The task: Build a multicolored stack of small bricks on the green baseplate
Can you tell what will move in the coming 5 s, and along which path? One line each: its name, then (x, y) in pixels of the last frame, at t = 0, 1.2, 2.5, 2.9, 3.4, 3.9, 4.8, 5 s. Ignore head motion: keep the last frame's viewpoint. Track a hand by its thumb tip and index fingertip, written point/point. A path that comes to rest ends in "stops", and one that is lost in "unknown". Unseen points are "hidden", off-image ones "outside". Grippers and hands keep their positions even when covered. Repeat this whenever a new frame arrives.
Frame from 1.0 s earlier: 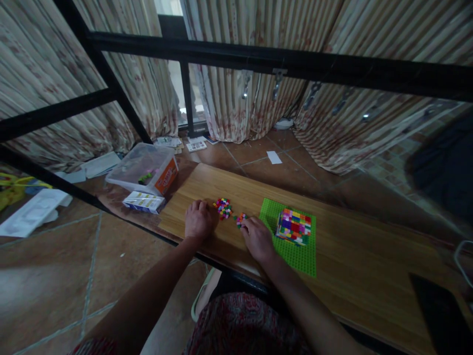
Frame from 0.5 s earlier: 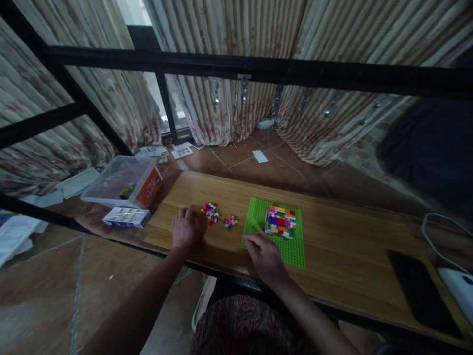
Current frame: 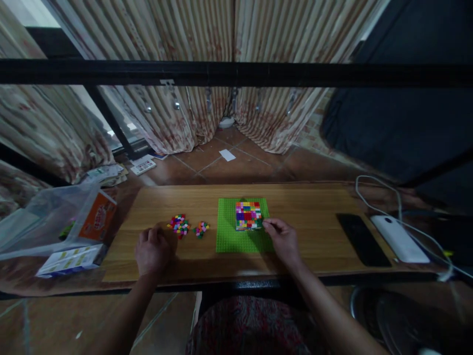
small toy brick: hidden hidden hidden (205, 237) (206, 251) (266, 220) (259, 215) (259, 215)
right hand: (265, 223)/(263, 224) (258, 218)/(262, 217) (207, 233)/(203, 235) (207, 238)/(205, 243) (209, 253)/(206, 257) (266, 222)/(265, 222) (260, 219)/(263, 217) (260, 219)/(263, 217)

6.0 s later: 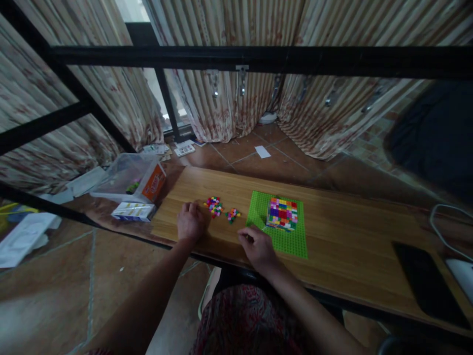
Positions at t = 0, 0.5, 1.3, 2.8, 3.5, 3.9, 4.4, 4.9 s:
small toy brick: hidden (228, 219) (271, 233) (294, 218) (292, 216) hidden hidden hidden
right hand: (240, 236)/(236, 237) (229, 220)/(227, 222) (271, 236)/(269, 237) (295, 222)/(297, 219) (292, 217)/(295, 217) (312, 215)/(308, 212) (267, 219)/(264, 209) (243, 220)/(236, 218)

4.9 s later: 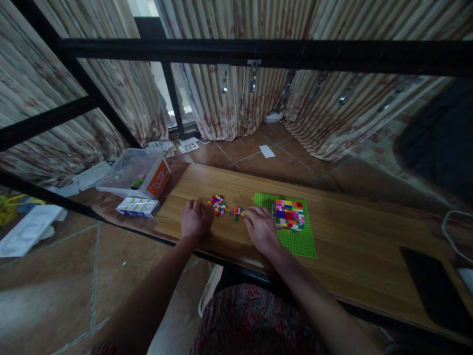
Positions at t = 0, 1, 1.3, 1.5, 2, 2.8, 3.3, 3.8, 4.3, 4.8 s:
small pink toy brick: hidden hidden (247, 213) (282, 227) (305, 221) (303, 219) stops
small toy brick: hidden hidden hidden hidden hidden hidden hidden hidden (239, 210) (246, 219)
right hand: (248, 219)/(240, 217) (237, 211)/(236, 215) (248, 217)/(244, 220) (282, 233)/(280, 237) (308, 223)/(305, 224) (304, 220)/(305, 220) (309, 223)/(309, 223) (258, 232)/(253, 230) (243, 214)/(237, 212) (249, 222)/(242, 220)

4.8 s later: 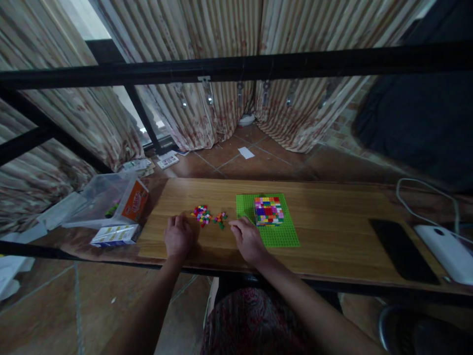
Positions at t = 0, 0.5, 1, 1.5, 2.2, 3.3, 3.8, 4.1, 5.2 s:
small toy brick: (231, 225) (284, 225) (282, 219) (282, 217) (282, 218) hidden hidden hidden hidden
small toy brick: hidden hidden hidden hidden hidden hidden (224, 216) (224, 216) (279, 222)
right hand: (234, 227)/(227, 226) (285, 228)/(283, 225) (284, 220)/(282, 220) (283, 220)/(280, 222) (283, 222)/(278, 218) (283, 215)/(283, 210) (228, 218)/(223, 217) (224, 215)/(223, 219) (281, 224)/(279, 222)

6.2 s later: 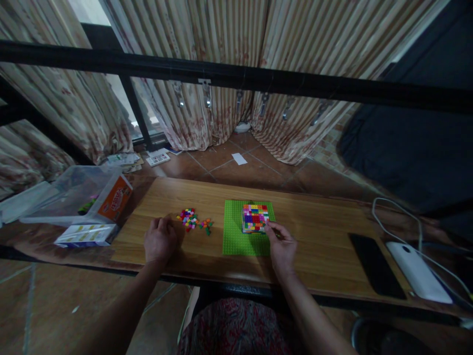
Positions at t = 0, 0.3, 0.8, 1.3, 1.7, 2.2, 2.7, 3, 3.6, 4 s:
small toy brick: hidden hidden hidden (207, 233) (218, 237) (262, 231) (261, 225) (263, 224) (263, 225) hidden
right hand: (268, 227)/(267, 224) (267, 226)/(270, 223) (266, 230)/(270, 227) (207, 235)/(206, 229) (220, 240)/(215, 239) (265, 237)/(259, 231) (264, 228)/(261, 226) (262, 226)/(265, 223) (262, 227)/(267, 225) (265, 236)/(264, 234)

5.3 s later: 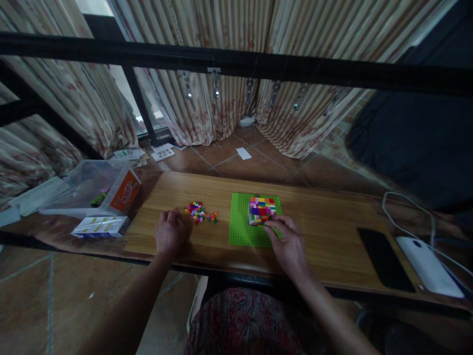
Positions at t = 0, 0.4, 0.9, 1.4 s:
right hand: (268, 228)/(264, 226) (269, 221)/(267, 220) (268, 219)/(273, 217) (268, 218)/(274, 216)

